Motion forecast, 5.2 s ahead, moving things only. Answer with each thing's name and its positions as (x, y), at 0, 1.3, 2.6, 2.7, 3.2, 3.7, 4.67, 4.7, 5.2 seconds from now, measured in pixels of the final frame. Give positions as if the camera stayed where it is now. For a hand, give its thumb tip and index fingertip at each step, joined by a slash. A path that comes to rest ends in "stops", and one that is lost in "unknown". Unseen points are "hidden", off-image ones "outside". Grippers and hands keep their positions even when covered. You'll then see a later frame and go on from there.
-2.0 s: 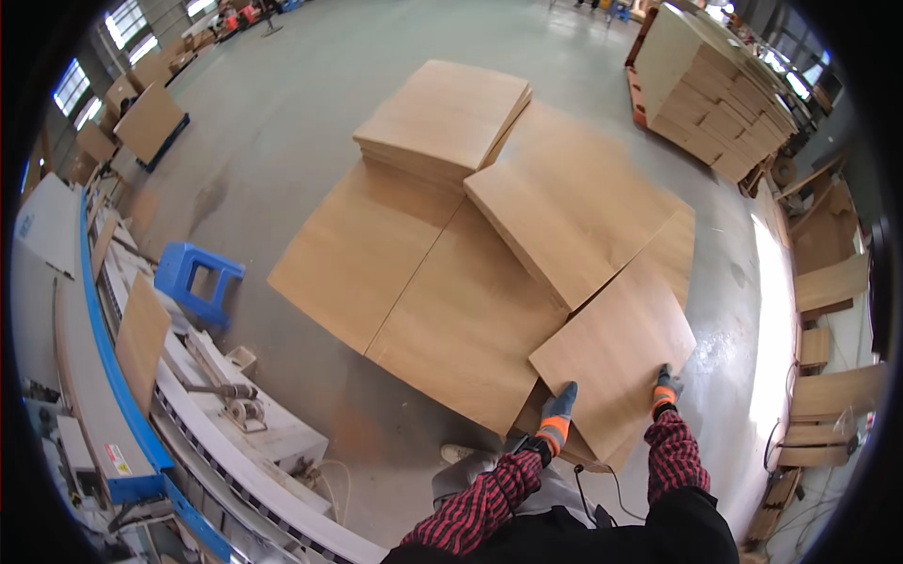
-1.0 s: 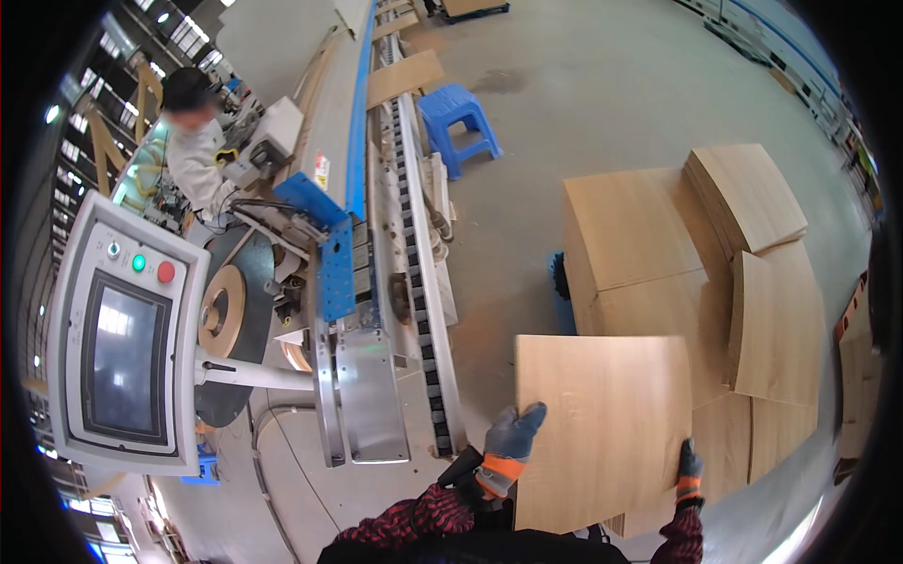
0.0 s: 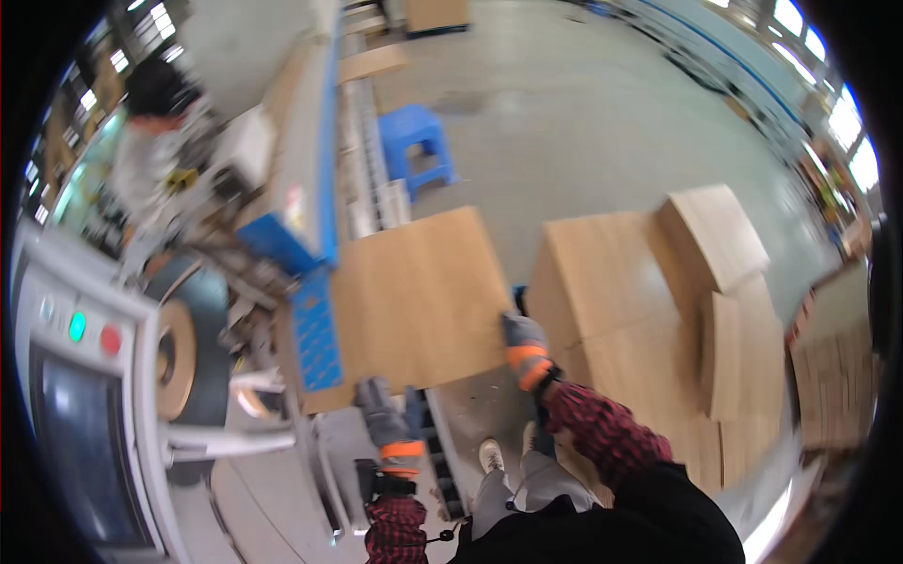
light wood panel: (409, 303) (390, 26) stops
light wood panel: (744, 352) (743, 360) (505, 461) (465, 467) (412, 340) outside stops
light wood panel: hidden hidden (629, 382) (629, 382) (629, 382) (625, 380) (577, 404) (567, 411) (420, 433)
left hand: (407, 391)/(377, 381) (676, 387)/(674, 387) (412, 478)/(378, 478) (425, 486)/(385, 482) (423, 385)/(389, 376) (477, 359)/(458, 349) (483, 421)/(468, 439) (469, 429)/(456, 446) (454, 460)/(421, 447)
right hand: (507, 321)/(504, 323) (701, 448)/(698, 458) (589, 421)/(588, 433) (558, 424)/(562, 434) (506, 318)/(501, 327) (650, 394)/(663, 388) (636, 401)/(638, 408) (631, 399)/(631, 407) (523, 374)/(517, 361)

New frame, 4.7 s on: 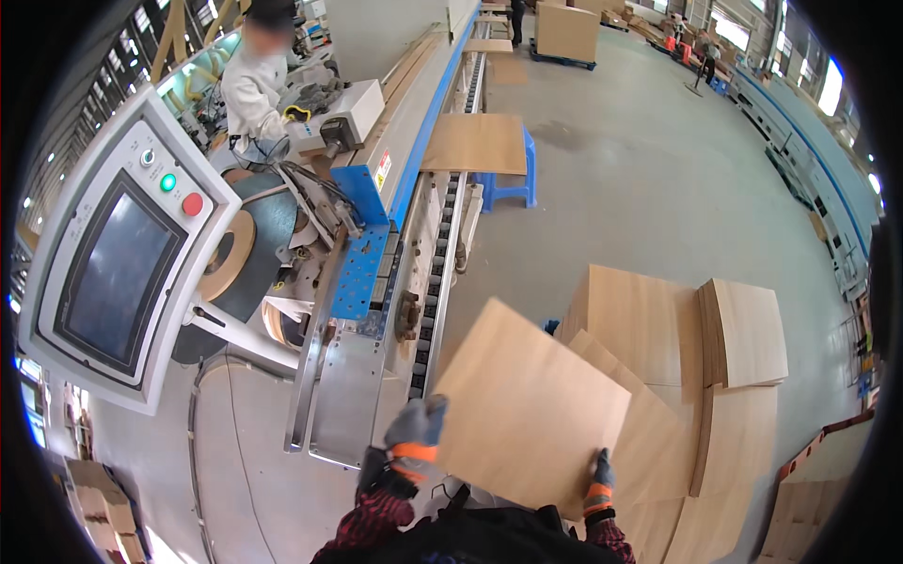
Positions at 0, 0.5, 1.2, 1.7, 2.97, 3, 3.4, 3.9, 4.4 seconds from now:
light wood panel: (528, 409) (398, 359) (466, 264) (508, 95) stops
light wood panel: (638, 419) (638, 419) (638, 419) (604, 426) (465, 309) (461, 304) (515, 278) (532, 229) (612, 33)
left hand: (444, 403)/(427, 416) (420, 426)/(397, 403) (426, 305)/(404, 287) (529, 403)/(508, 404) (411, 389)/(390, 370) (411, 385)/(390, 365) (407, 356)/(392, 339) (420, 285)/(403, 273) (541, 392)/(518, 385)
right hand: (602, 448)/(601, 458) (511, 379)/(511, 368) (615, 426)/(626, 425) (624, 481)/(637, 491) (506, 357)/(500, 364) (506, 351)/(499, 358) (507, 330)/(498, 334) (617, 417)/(633, 419) (631, 466)/(644, 477)

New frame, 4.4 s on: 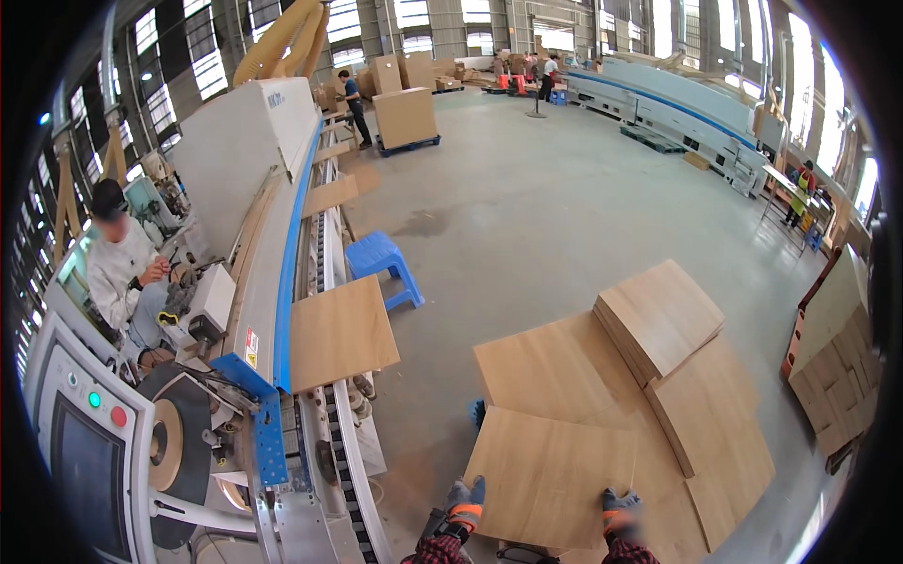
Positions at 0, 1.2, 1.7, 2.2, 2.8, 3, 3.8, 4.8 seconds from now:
light wood panel: (552, 477) (355, 485) (354, 433) (340, 168) stops
light wood panel: hidden (547, 474) (547, 474) (551, 483) (519, 485) (427, 504) (359, 461) (377, 360)
left hand: (481, 478)/(461, 480) (352, 536)/(339, 526) (335, 473)/(327, 469) (468, 480)/(448, 470) (437, 504)/(424, 515) (338, 554)/(344, 553) (349, 528)/(331, 513) (306, 412)/(291, 405)
right hand: (612, 491)/(633, 492) (432, 468)/(440, 473) (424, 426)/(424, 423) (615, 491)/(635, 488) (600, 474)/(609, 484) (516, 478)/(521, 486) (423, 446)/(429, 453) (666, 371)/(661, 378)

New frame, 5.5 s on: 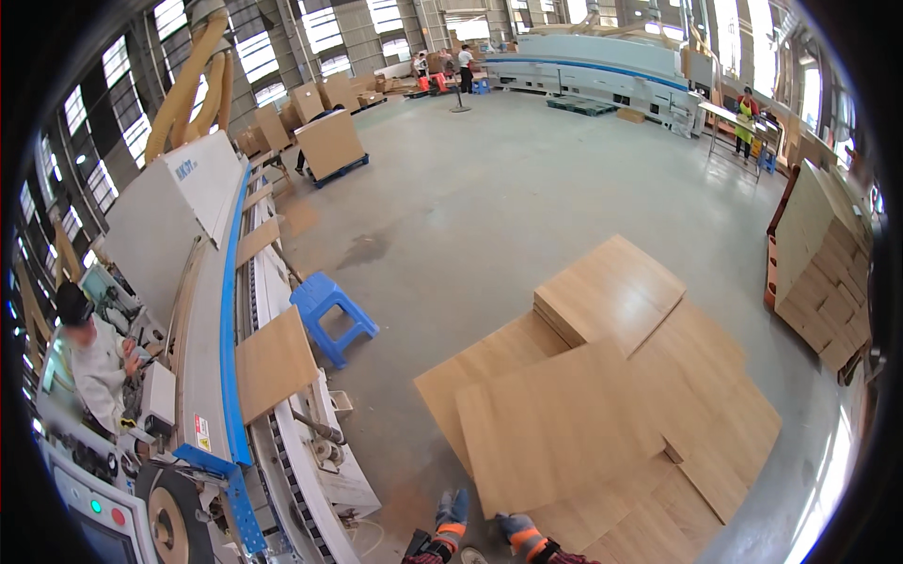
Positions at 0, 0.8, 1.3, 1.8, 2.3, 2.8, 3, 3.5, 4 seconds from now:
light wood panel: (559, 427) (489, 494) outside (278, 549) (268, 489) (241, 424) stops
light wood panel: hidden hidden (514, 473) (514, 473) (514, 473) (506, 477) (499, 482) (345, 557) (315, 530)
left hand: (466, 494)/(454, 493) (438, 520)/(420, 525) outside outside (305, 532)/(279, 529) (439, 522)/(438, 528) (422, 535)/(426, 543) outside outside
right hand: (498, 509)/(500, 520) (593, 480)/(612, 483) (482, 531)/(503, 538) (403, 534)/(418, 538) (379, 475)/(387, 477) (581, 470)/(604, 467) (582, 468)/(595, 477) (434, 547)/(445, 552) (385, 513)/(398, 516)

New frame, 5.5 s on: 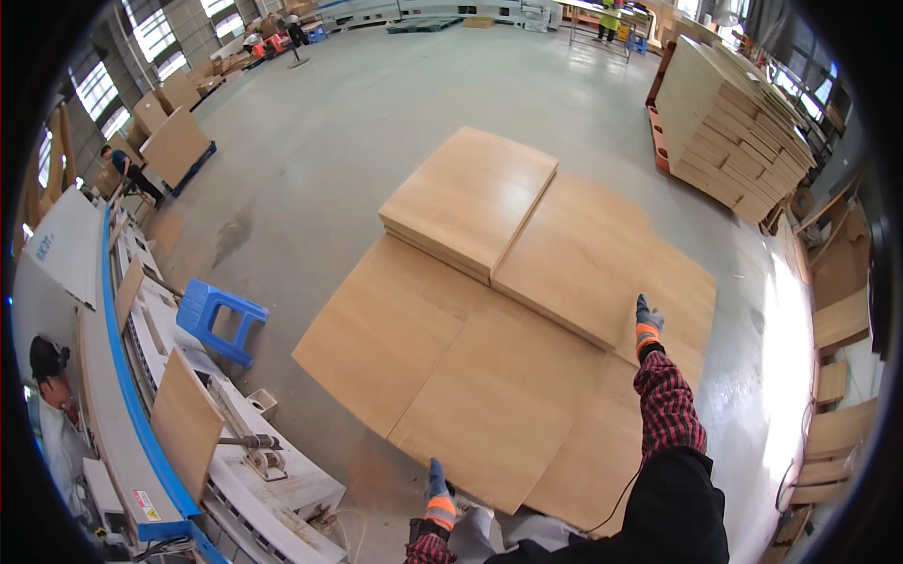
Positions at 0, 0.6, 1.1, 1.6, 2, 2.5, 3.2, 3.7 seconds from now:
light wood panel: (494, 399) (510, 392) (508, 391) (496, 390) (491, 411) (476, 429) (455, 454) (370, 550)
left hand: (433, 463)/(437, 461) (417, 460)/(434, 453) (415, 458)/(428, 455) (408, 454)/(422, 451) (392, 500)/(408, 498) (393, 496)/(408, 492) (424, 500)/(423, 509) outside
right hand: (642, 298)/(655, 308) (641, 256)/(631, 254) (760, 333)/(757, 328) (647, 201)/(652, 194) (619, 207)/(624, 201) (610, 223)/(617, 216) (527, 390)/(552, 368) (474, 448)/(489, 454)

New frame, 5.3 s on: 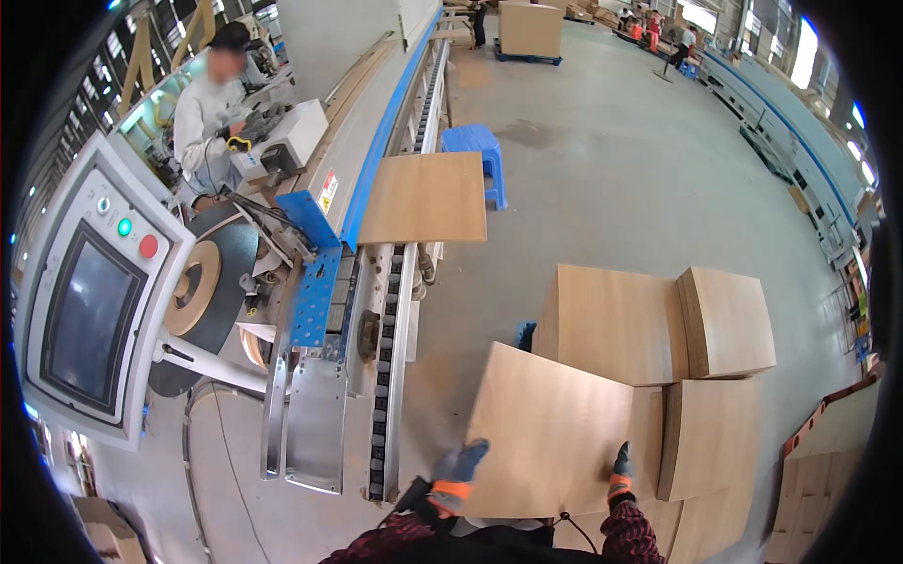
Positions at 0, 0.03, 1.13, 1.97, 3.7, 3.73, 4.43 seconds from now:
light wood panel: (547, 434) (540, 432) (405, 341) (476, 121) stops
light wood panel: (642, 444) (642, 444) (642, 444) (576, 441) (402, 350) (404, 348) (421, 244)
light wood panel: hidden hidden hidden hidden (600, 435) (600, 435) (579, 446)
left hand: (482, 446)/(475, 452) (470, 443)/(471, 450) (376, 408)/(356, 389) (452, 398)/(441, 382) (359, 404)/(339, 385) (360, 403)/(341, 384) (411, 361)/(419, 352)
right hand: (622, 444)/(622, 455) (617, 441)/(615, 451) (465, 349)/(469, 359) (639, 434)/(658, 435) (464, 333)/(460, 335) (465, 333)/(461, 334) (643, 438)/(659, 439)

